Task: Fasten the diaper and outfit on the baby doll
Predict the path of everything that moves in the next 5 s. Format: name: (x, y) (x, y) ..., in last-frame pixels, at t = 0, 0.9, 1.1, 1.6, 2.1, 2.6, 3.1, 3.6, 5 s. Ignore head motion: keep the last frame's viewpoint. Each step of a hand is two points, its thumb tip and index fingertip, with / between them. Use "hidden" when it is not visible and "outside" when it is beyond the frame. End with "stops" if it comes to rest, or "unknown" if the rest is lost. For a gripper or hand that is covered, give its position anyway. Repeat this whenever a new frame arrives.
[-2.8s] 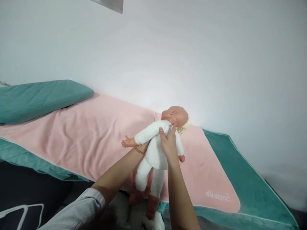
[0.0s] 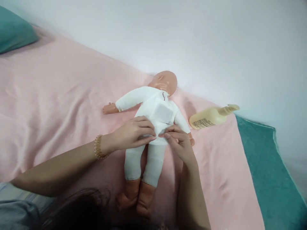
left hand: (154, 138)/(155, 138) (153, 137)/(157, 128) (154, 136)/(156, 128) (165, 100)/(167, 102) (158, 108)/(158, 110) (159, 108)/(161, 107) (159, 106)/(161, 105) (159, 105)/(158, 107) (146, 141)/(149, 139)
right hand: (165, 134)/(158, 136) (169, 128)/(162, 128) (163, 126)/(157, 126) (180, 110)/(171, 109) (164, 109)/(160, 111) (163, 109)/(161, 106) (163, 109)/(162, 104) (163, 109)/(161, 104) (157, 136)/(151, 142)

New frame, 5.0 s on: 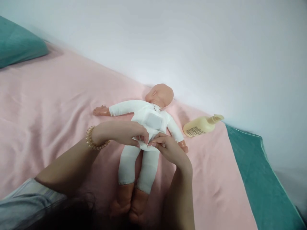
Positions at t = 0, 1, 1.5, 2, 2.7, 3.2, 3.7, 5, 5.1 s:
left hand: (143, 146)/(146, 145) (139, 130)/(147, 139) unknown
right hand: (152, 142)/(147, 148) (158, 133)/(152, 136) (159, 132)/(153, 134) (160, 130)/(155, 133) (163, 121)/(160, 117) (158, 119)/(155, 119) (158, 119)/(154, 116) (162, 121)/(161, 112) (165, 122)/(161, 115)

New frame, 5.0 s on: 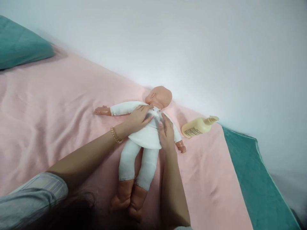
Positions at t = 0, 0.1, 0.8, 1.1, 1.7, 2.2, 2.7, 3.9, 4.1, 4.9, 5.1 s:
left hand: (153, 115)/(154, 109) (153, 116)/(155, 109) (138, 148)/(147, 150) (138, 146)/(149, 147) (137, 139)/(147, 142) (139, 134)/(148, 139) (140, 132)/(149, 135) (155, 118)/(156, 120) (154, 116)/(156, 117) (152, 116)/(155, 115) (151, 115)/(155, 113)
right hand: (161, 121)/(160, 113) (163, 122)/(160, 115) (148, 143)/(148, 151) (151, 142)/(150, 150) (153, 136)/(154, 146) (154, 134)/(150, 140) (154, 130)/(151, 137) (159, 119)/(155, 117) (159, 119)/(156, 116) (157, 119)/(155, 113) (157, 119)/(156, 113)

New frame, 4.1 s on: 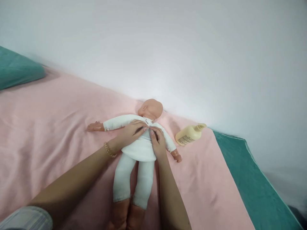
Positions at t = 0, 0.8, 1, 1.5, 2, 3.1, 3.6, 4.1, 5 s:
left hand: (147, 128)/(149, 128) (145, 128)/(148, 126) (143, 127)/(147, 124) (145, 130)/(149, 126) (143, 159)/(144, 159) (141, 152)/(144, 148) (140, 147)/(145, 145) (147, 134)/(147, 131) (149, 129)/(148, 125)
right hand: (152, 130)/(148, 127) (150, 130)/(148, 124) (150, 130)/(148, 124) (152, 138)/(151, 131) (146, 154)/(146, 162) (149, 145)/(146, 149) (150, 142)/(147, 145) (155, 132)/(155, 139) (153, 125)/(150, 127)

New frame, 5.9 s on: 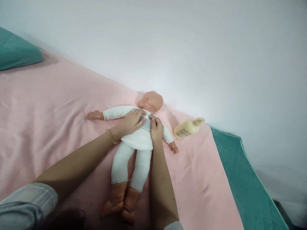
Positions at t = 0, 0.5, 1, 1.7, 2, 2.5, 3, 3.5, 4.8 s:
left hand: (145, 118)/(146, 116) (141, 115)/(143, 114) (122, 118)/(129, 120) (122, 119)/(128, 125) (122, 123)/(130, 126) (122, 126)/(130, 127) (123, 128)/(130, 128) (124, 126)/(130, 128) (132, 144)/(136, 146)
right hand: (154, 117)/(149, 116) (161, 128)/(157, 126) (171, 155)/(165, 157) (164, 155)/(159, 157) (164, 155)/(159, 157) (161, 156)/(156, 159) (161, 157)/(155, 159) (163, 157)/(157, 159) (148, 141)/(141, 144)

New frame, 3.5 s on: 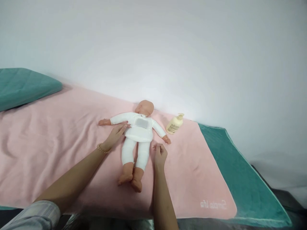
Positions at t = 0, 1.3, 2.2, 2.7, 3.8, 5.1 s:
left hand: (127, 125)/(131, 127) (134, 136)/(137, 138) (135, 135)/(139, 134) (136, 135)/(139, 133) (137, 128)/(139, 129) (140, 117)/(142, 120)
right hand: (158, 144)/(154, 147) (145, 134)/(141, 137) (147, 133)/(142, 133) (146, 133)/(142, 133) (147, 129)/(142, 130) (146, 121)/(143, 121)

